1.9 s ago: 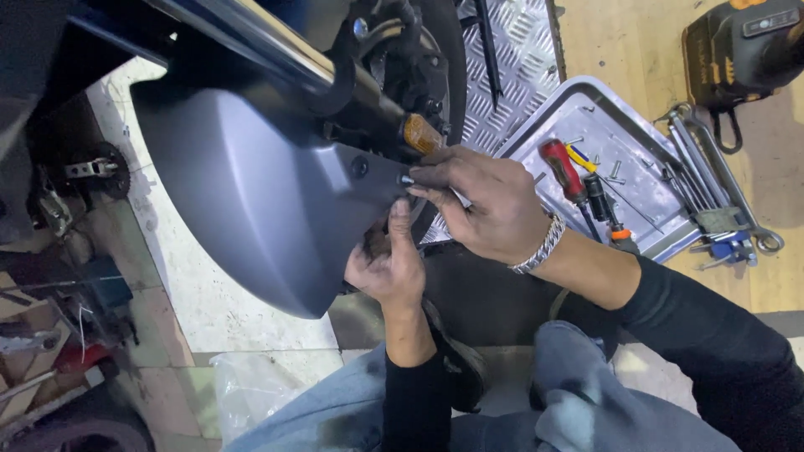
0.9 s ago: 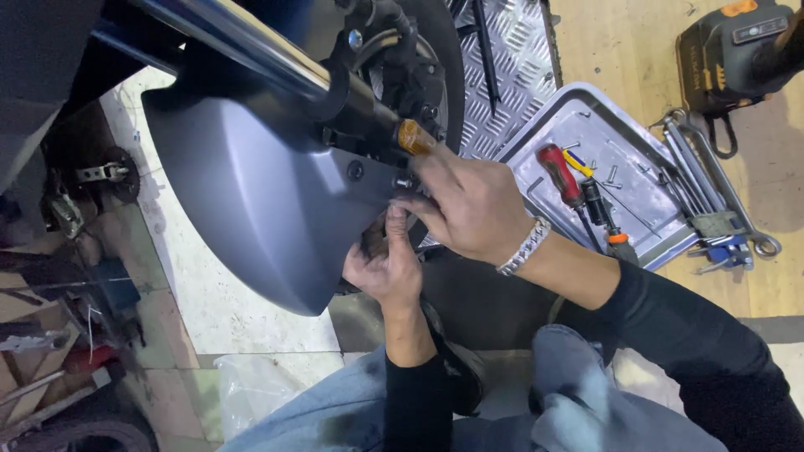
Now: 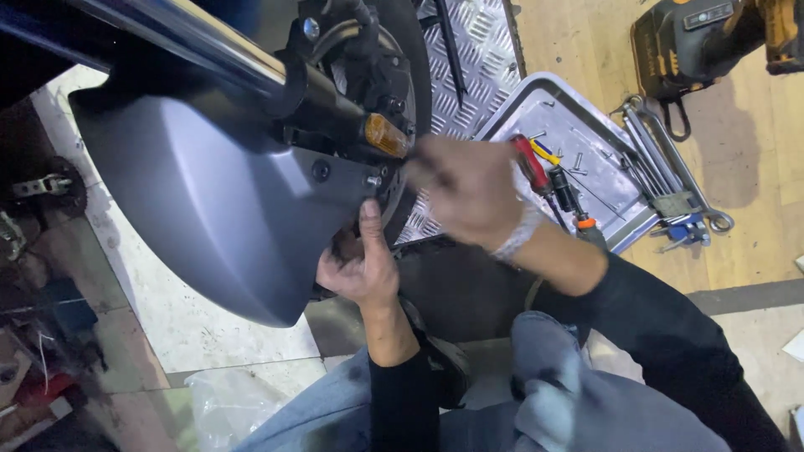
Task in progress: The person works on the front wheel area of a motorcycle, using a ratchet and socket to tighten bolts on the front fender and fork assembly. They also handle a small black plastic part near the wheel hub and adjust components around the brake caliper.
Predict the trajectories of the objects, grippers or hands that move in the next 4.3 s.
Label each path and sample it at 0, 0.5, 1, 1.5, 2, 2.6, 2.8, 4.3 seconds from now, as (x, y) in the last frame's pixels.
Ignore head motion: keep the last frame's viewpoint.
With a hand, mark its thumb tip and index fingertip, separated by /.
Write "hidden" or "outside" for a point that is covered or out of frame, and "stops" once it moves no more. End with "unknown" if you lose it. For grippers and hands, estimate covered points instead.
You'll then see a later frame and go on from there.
gray front fender: (207, 201) (233, 203) (238, 216) (246, 215) (248, 209) (250, 215) (256, 221) (253, 207)
silver bolt: (539, 136) (552, 106) (498, 121) (312, 172) (300, 174) (307, 191) (300, 194) hidden
left hand: (365, 199)/(357, 204) (362, 245)/(339, 217) (351, 214)/(340, 217) (346, 211)/(334, 208) (354, 207)/(329, 206) (357, 217)/(324, 207) (352, 222)/(344, 209) (349, 209)/(336, 205)
right hand: (410, 173)/(420, 170) (544, 135)/(548, 121) (470, 146)/(472, 126) (356, 190)/(358, 167) (342, 186)/(335, 155) (362, 191)/(337, 176) (346, 192)/(345, 189) (329, 176)/(352, 173)

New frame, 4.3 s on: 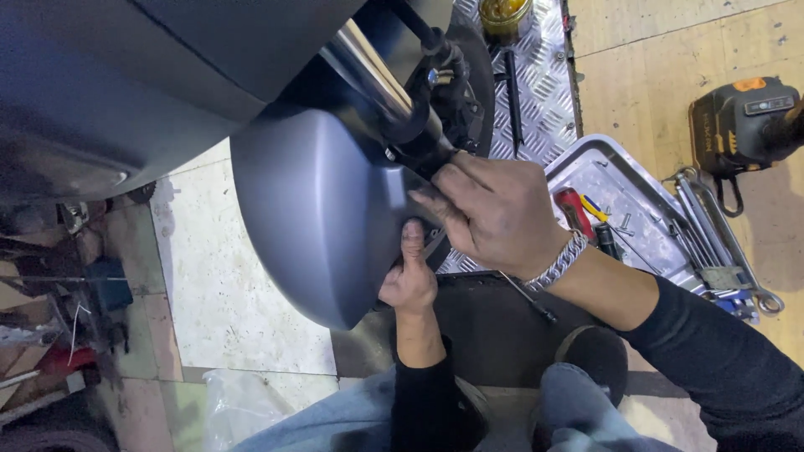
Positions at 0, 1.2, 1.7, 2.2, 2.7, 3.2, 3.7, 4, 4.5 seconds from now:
gray front fender: (327, 213) (329, 220) (318, 213) (301, 227) (315, 235) (309, 231) (314, 222) (311, 221) (320, 233)
silver bolt: hidden (413, 196) (418, 193) (497, 198) (519, 200) (512, 203) (511, 199) (519, 190) (528, 179)
left hand: (409, 228)/(398, 223) (411, 249)/(410, 238) (416, 228)/(405, 228) (395, 246)/(375, 251) (390, 248)/(336, 238) (387, 244)/(346, 230) (391, 236)/(338, 227) (386, 235)/(351, 221) (381, 244)/(352, 219)
right hand: (423, 193)/(439, 194) (448, 205)/(425, 199) (428, 207)/(432, 186) (506, 205)/(516, 201) (527, 210)/(533, 199) (520, 217)/(528, 202) (517, 210)/(526, 191) (529, 197)/(532, 186) (537, 182)/(533, 172)

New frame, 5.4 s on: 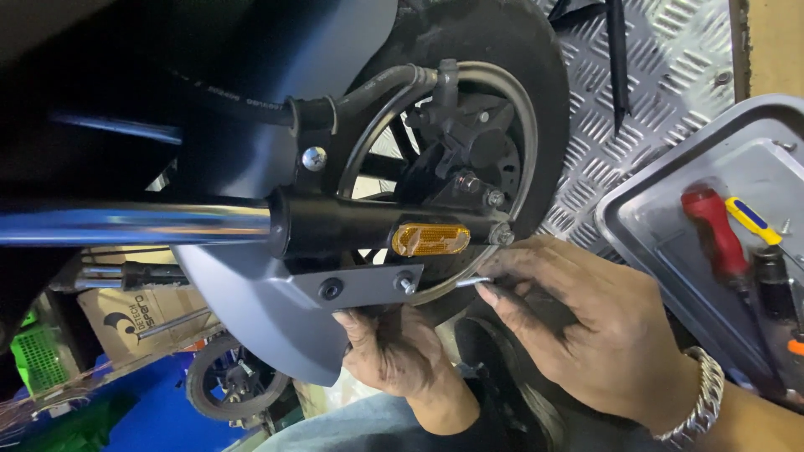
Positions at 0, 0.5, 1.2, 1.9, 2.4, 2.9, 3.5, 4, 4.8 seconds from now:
gray front fender: (266, 308) (282, 310) (308, 278) (334, 258) (334, 257) (332, 260) (337, 250) (342, 248) (335, 246)
silver bolt: (471, 281) (394, 295) (327, 309) (311, 307) (310, 304) (337, 290) (334, 288) (347, 278) (339, 280)
left hand: (337, 314)/(326, 272) (346, 319)/(350, 278) (371, 303)/(397, 303) (382, 287)/(373, 276) (376, 286)/(362, 266) (389, 281)/(370, 269) (391, 274)/(380, 263) (397, 278)/(383, 265) (391, 274)/(385, 260)
right hand: (486, 292)/(485, 272) (418, 326)/(416, 308) (361, 325)/(343, 320) (339, 339)/(326, 312) (311, 322)/(324, 310) (332, 310)/(339, 279) (328, 311)/(348, 286) (350, 293)/(351, 270) (327, 289)/(339, 269)

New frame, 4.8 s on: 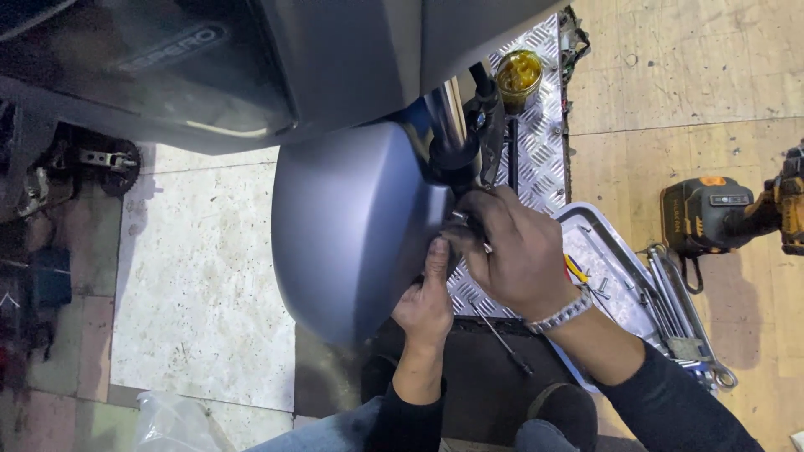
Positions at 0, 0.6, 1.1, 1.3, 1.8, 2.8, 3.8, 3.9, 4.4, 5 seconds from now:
gray front fender: (356, 230) (352, 238) (302, 249) (302, 249) (302, 249) (382, 229) (501, 236) (495, 233) (446, 246) (498, 242)
front wheel and fork assembly: (481, 138) (481, 138) (481, 138) (481, 138) (481, 138) (370, 262) (432, 217) stops
small silver bolt: (602, 285) (602, 285) (602, 285) (602, 285) hidden hidden hidden hidden (368, 260) (369, 238)
black socket: (589, 301) (589, 301) (589, 301) (593, 297) (601, 289) (372, 293) (347, 310) stops
left hand: (440, 244)/(431, 234) (432, 255)/(421, 245) (559, 277)/(555, 271) (603, 296)/(611, 281) (629, 299)/(617, 285) (373, 299)/(372, 296) (361, 249)/(368, 245) (359, 249)/(366, 244) (344, 252)/(349, 244) (339, 228)/(342, 220)
right hand: (454, 218)/(463, 206) (454, 226)/(462, 217) (671, 304)/(675, 307) (636, 325)/(641, 318) (613, 336)/(617, 333) (329, 352)/(314, 329) (446, 328)/(483, 298) (444, 302)/(464, 278) (420, 270)/(432, 265) (450, 275)/(461, 269)

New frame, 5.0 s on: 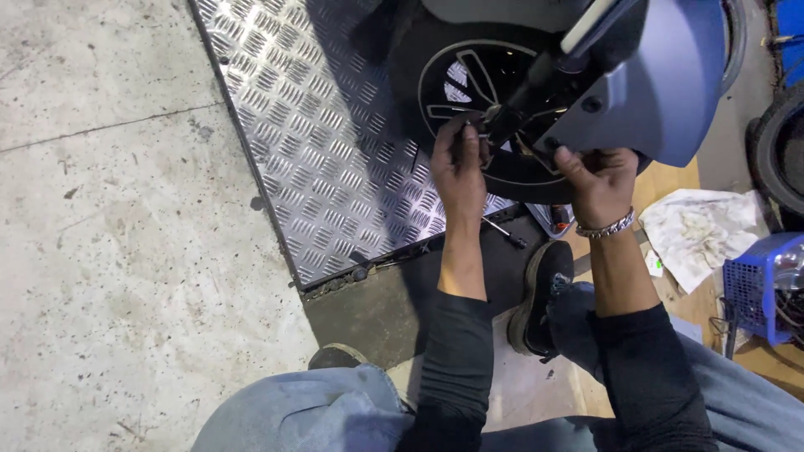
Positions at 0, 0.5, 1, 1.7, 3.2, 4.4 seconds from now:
gray front fender: (660, 90) (662, 78) (670, 76) (656, 85) (669, 80) (649, 87)
small silver bolt: (482, 137) (489, 138) (501, 145) (486, 139) (432, 162) hidden
left hand: (469, 129)/(474, 118) (476, 128)/(482, 119) (486, 136)/(493, 128) (473, 131)/(482, 123) (420, 158)/(416, 151) (489, 177)/(488, 166)
right hand: (556, 151)/(568, 142) (561, 141)/(575, 136) (576, 140)/(594, 125) (553, 154)/(567, 134) (585, 136)/(574, 121) (554, 155)/(564, 138)

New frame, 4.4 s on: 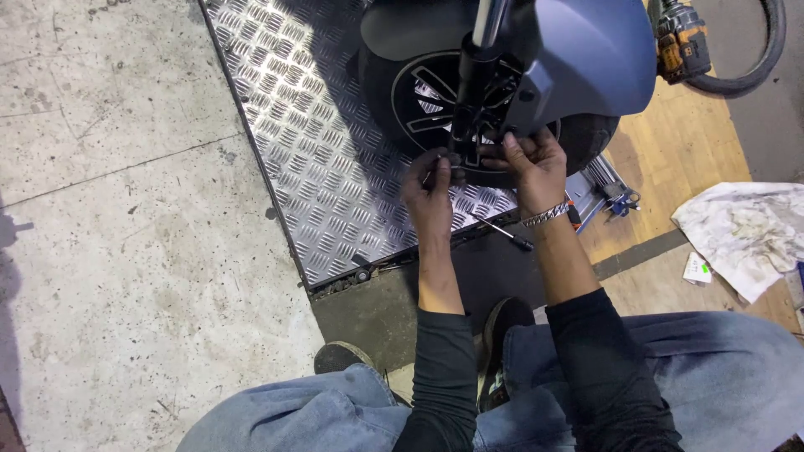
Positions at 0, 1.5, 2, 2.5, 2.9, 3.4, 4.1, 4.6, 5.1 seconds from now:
gray front fender: (590, 63) (591, 64) (593, 66) (591, 59) (592, 53) (604, 50) (600, 61) stops
left hand: (444, 163)/(442, 153) (453, 161)/(449, 163) (448, 163)/(444, 164) (373, 85)/(369, 86) (369, 36)/(368, 48) (376, 23)/(369, 29) (405, 152)/(389, 111) (428, 112)/(428, 113) (477, 104)/(457, 71)
right hand: (506, 138)/(515, 121) (562, 117)/(557, 123) (635, 99)/(580, 112) (608, 131)/(632, 166) (592, 115)/(673, 11) (609, 112)/(683, 16) (599, 113)/(672, 10) stops

